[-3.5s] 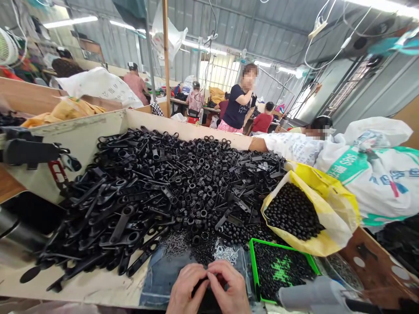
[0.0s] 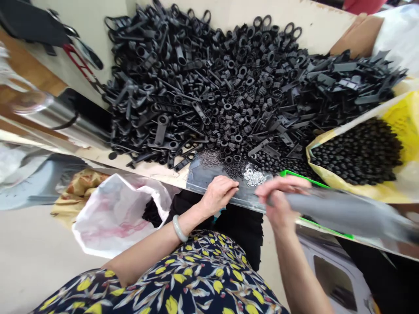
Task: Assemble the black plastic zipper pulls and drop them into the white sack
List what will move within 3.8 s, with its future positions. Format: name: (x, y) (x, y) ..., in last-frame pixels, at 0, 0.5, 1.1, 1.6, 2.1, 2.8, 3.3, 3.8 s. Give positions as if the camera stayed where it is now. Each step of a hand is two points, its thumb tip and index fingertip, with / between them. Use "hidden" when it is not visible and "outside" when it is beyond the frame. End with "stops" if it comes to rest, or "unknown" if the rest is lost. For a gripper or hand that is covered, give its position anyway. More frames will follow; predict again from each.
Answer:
black plastic zipper pull: (235, 187) (157, 208) hidden hidden hidden hidden hidden hidden
left hand: (240, 192)/(240, 190) (163, 205)/(164, 198) (207, 186)/(210, 183) (205, 171)/(204, 171) (206, 170)/(208, 171) (214, 169)/(216, 171) (232, 181)/(229, 179) (232, 184)/(229, 182)

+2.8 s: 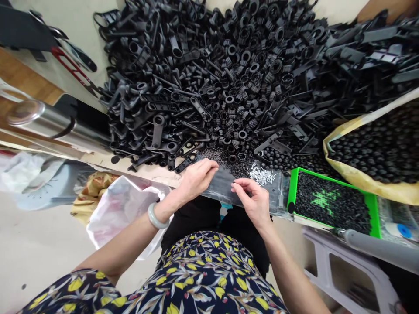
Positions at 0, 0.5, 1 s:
left hand: (216, 169)/(218, 170) (235, 182)/(233, 180) (236, 186)/(233, 182)

